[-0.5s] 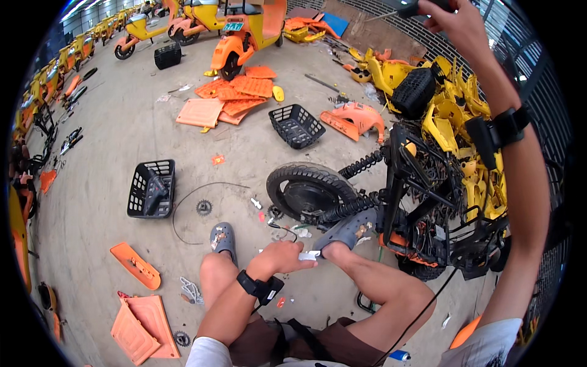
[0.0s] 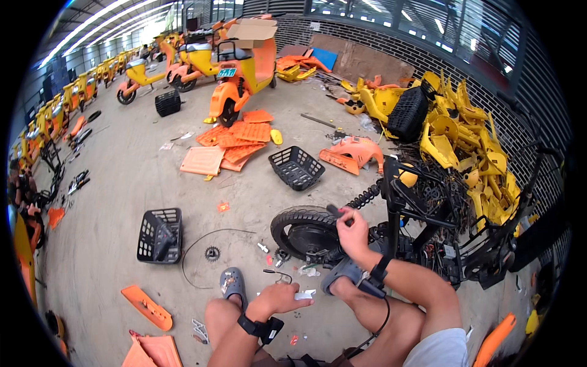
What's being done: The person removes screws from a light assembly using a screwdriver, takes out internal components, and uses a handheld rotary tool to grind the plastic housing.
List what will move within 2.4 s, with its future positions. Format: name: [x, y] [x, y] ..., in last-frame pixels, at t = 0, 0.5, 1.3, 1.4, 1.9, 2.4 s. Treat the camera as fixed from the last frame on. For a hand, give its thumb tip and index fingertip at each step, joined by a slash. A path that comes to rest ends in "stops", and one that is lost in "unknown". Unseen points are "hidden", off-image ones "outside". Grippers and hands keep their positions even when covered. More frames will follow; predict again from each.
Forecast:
black and red handled screwdriver: [336, 213] [322, 239] [339, 228] [337, 238] [337, 240] [323, 245]
right hand: [339, 220]/[343, 220] [324, 251]/[325, 251] [324, 247]/[325, 247] [323, 252]/[325, 251] [325, 251]/[326, 259] [316, 258]/[317, 266]

